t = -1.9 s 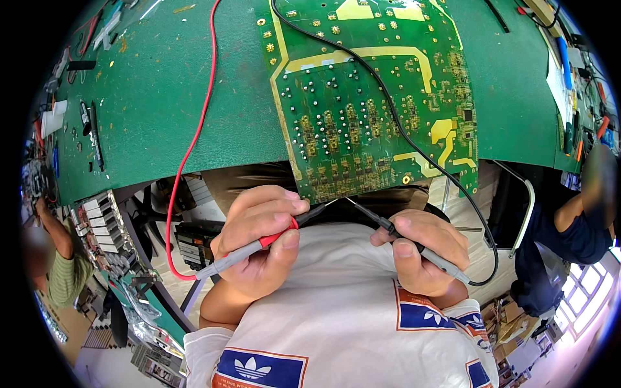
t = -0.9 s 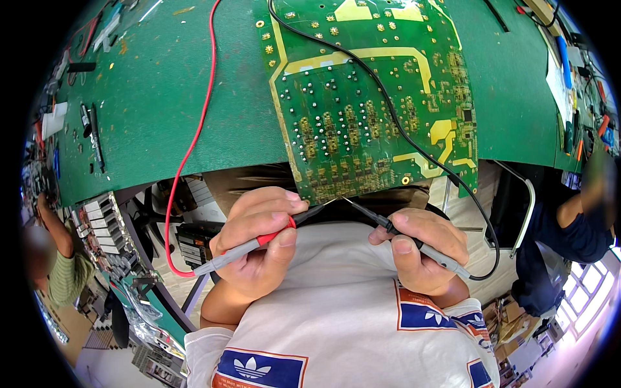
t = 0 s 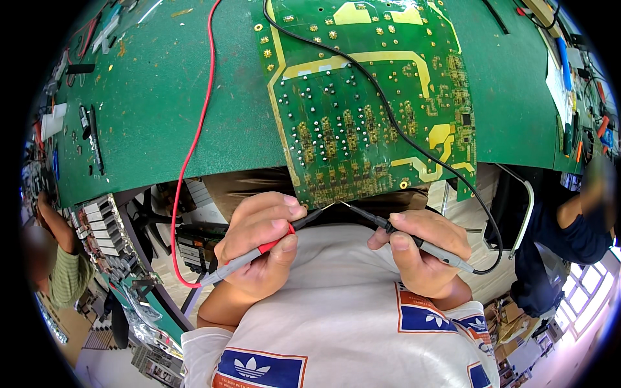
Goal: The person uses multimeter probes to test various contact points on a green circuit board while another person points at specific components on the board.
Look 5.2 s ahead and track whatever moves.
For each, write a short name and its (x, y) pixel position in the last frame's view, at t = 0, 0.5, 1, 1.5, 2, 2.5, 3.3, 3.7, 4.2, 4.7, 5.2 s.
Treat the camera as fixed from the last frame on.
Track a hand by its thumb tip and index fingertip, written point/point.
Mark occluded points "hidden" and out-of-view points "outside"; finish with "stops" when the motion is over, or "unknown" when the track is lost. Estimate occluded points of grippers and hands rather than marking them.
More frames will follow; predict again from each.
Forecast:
red and grey multimeter probe: (259, 250) (265, 252) (276, 219) (276, 215) (274, 216) (265, 243) (260, 250) (260, 249) (264, 250) (276, 211) (278, 208)
black and grey multimeter probe: (412, 240) (411, 243) (395, 231) (395, 232) (394, 227) (411, 242) (415, 244) (413, 240) (402, 253) (391, 222) (394, 223)
left hand: (298, 237)/(282, 219) (304, 233)/(291, 222) (308, 210)/(300, 203) (307, 214)/(305, 208) (313, 215)/(306, 206) (304, 224)/(293, 216) (303, 232)/(290, 220) (302, 232)/(286, 219) (305, 230)/(292, 220) (307, 202)/(300, 198) (309, 204)/(304, 198)
right hand: (387, 238)/(391, 217) (383, 241)/(389, 219) (371, 229)/(375, 213) (372, 233)/(377, 220) (369, 230)/(375, 217) (381, 236)/(388, 218) (395, 240)/(397, 220) (393, 238)/(394, 217) (376, 242)/(387, 229) (368, 225)/(373, 209) (373, 226)/(377, 213)

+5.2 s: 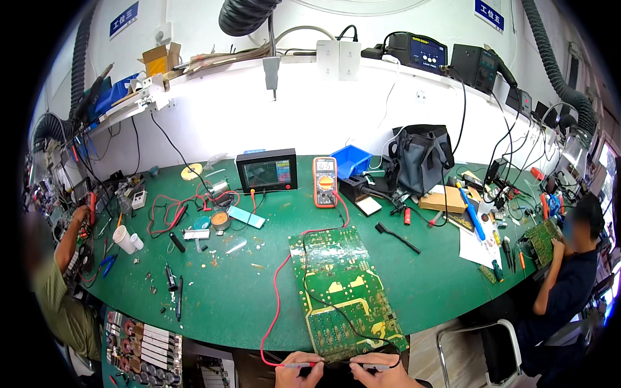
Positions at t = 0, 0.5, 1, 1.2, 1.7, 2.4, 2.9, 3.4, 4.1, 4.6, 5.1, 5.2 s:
red and grey multimeter probe: (306, 365) (305, 364) (306, 366) (305, 372) (301, 377) (297, 377) stops
black and grey multimeter probe: (363, 365) (363, 365) (364, 366) (367, 370) (370, 375) (374, 374) (379, 369) (384, 367) (382, 369) (380, 371) (376, 373) (374, 372)
left hand: (321, 363)/(319, 361) (320, 363)/(319, 361) (321, 364)/(318, 360) (320, 368)/(318, 362) (320, 371)/(315, 364) (316, 374)/(312, 363) (315, 376)/(311, 365) (316, 377)/(313, 364) (315, 375)/(312, 366) (316, 376)/(311, 366) (309, 374)/(307, 368) (308, 373)/(306, 368)
right hand: (353, 367)/(354, 363) (353, 366)/(354, 362) (352, 369)/(354, 362) (355, 372)/(355, 363) (357, 376)/(357, 365) (361, 373)/(361, 366) (369, 371)/(369, 363) (373, 369)/(373, 362) (370, 372)/(369, 366) (368, 372)/(367, 366) (364, 372)/(361, 366) (363, 373)/(360, 366)

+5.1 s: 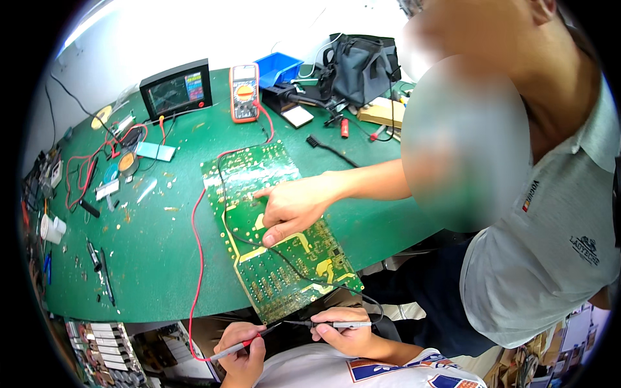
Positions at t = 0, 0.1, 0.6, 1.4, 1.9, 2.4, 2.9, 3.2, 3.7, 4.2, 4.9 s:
red and grey multimeter probe: (241, 345) (242, 345) (244, 349) (243, 347) (243, 348) (183, 308) (163, 309) (171, 327) (166, 338) (80, 304) (94, 224)
black and grey multimeter probe: (332, 325) (330, 324) (333, 328) (333, 325) (333, 325) (327, 320) (296, 296) (219, 325) (194, 336) (104, 286) (118, 203)
left hand: (257, 337)/(253, 331) (256, 337)/(252, 331) (261, 339)/(255, 332) (262, 338)/(255, 330) (264, 338)/(255, 331) (202, 298)/(194, 287) (164, 307)/(187, 305) (181, 335)/(199, 332) (182, 343)/(193, 328) (75, 301)/(84, 285) (92, 210)/(101, 200)
right hand: (318, 326)/(313, 318) (317, 327)/(312, 319) (319, 330)/(316, 323) (319, 329)/(316, 321) (319, 329)/(316, 321) (310, 326)/(304, 312) (281, 304)/(271, 302) (230, 348)/(237, 337) (224, 354)/(226, 334) (258, 285)/(251, 265) (275, 193)/(260, 193)

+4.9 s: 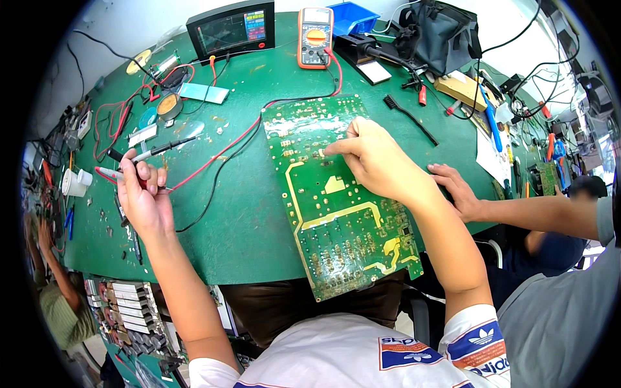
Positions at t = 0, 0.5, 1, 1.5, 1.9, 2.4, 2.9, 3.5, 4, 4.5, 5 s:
red and grey multimeter probe: (124, 178) (122, 177) (130, 175) (132, 175) (144, 165) (150, 165) (204, 111) (236, 128) (268, 148) (276, 156) (278, 155)
black and grey multimeter probe: (155, 151) (160, 155) (168, 156) (171, 158) (184, 154) (189, 153) (243, 124) (370, 119) (375, 133) (368, 139) (369, 139)
left hand: (123, 161)/(134, 150) (126, 163)/(139, 151) (136, 161)/(147, 152) (140, 163)/(151, 155) (155, 153)/(165, 147) (159, 151)/(170, 146) (219, 104)/(241, 103) (244, 113)/(260, 121) (283, 147)/(284, 144) (291, 155)/(290, 149) (292, 155)/(291, 150)
right hand: (351, 155)/(333, 152) (352, 118)/(337, 115) (320, 44)/(322, 38) (315, 41)/(318, 38) (319, 42)/(317, 35) (320, 42)/(318, 38) (261, 149)/(271, 132) (363, 117)/(360, 117) (366, 131)/(364, 133) (362, 139)/(359, 138) (363, 139)/(360, 138)

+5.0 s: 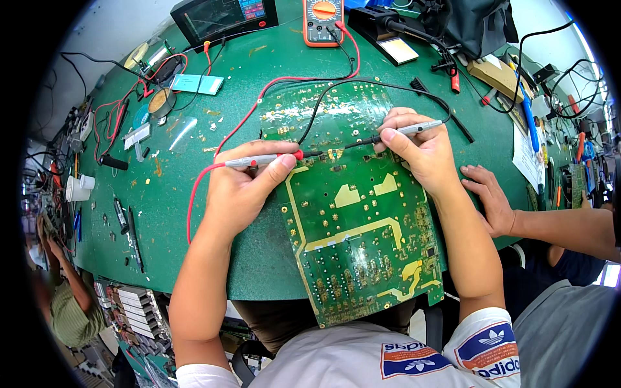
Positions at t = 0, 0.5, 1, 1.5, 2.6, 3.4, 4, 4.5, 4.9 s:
red and grey multimeter probe: (276, 158) (273, 157) (277, 152) (287, 147) (280, 159) (277, 157) (278, 157) (286, 152) (286, 151)

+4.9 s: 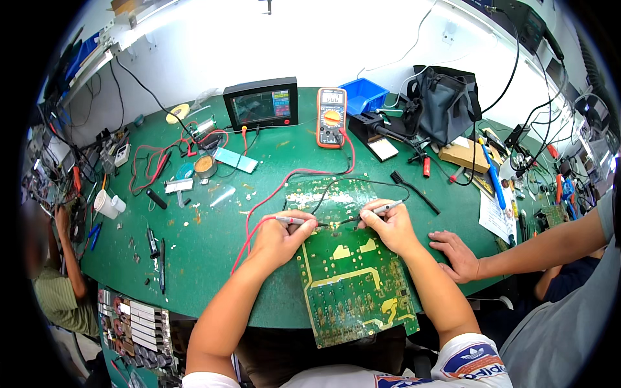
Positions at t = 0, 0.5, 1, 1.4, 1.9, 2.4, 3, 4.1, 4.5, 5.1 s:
red and grey multimeter probe: (302, 221) (291, 218) (310, 233) (332, 221) (329, 220) (329, 220) (328, 220) (339, 220) (340, 227) (333, 230)
black and grey multimeter probe: (371, 212) (408, 187) (401, 194) (397, 199) (396, 199) (396, 199) (395, 199) (390, 203) (393, 202) (396, 202)
left hand: (312, 225)/(309, 224) (303, 219)/(302, 219) (321, 234)/(323, 224) (340, 226)/(344, 216) (338, 224)/(342, 214) (338, 224)/(342, 214) (338, 224)/(342, 214) (347, 225)/(347, 218) (348, 229)/(349, 221) (343, 230)/(348, 221)
right hand: (362, 214)/(362, 214) (402, 183)/(395, 188) (394, 187)/(391, 198) (391, 192)/(388, 202) (390, 192)/(388, 202) unknown

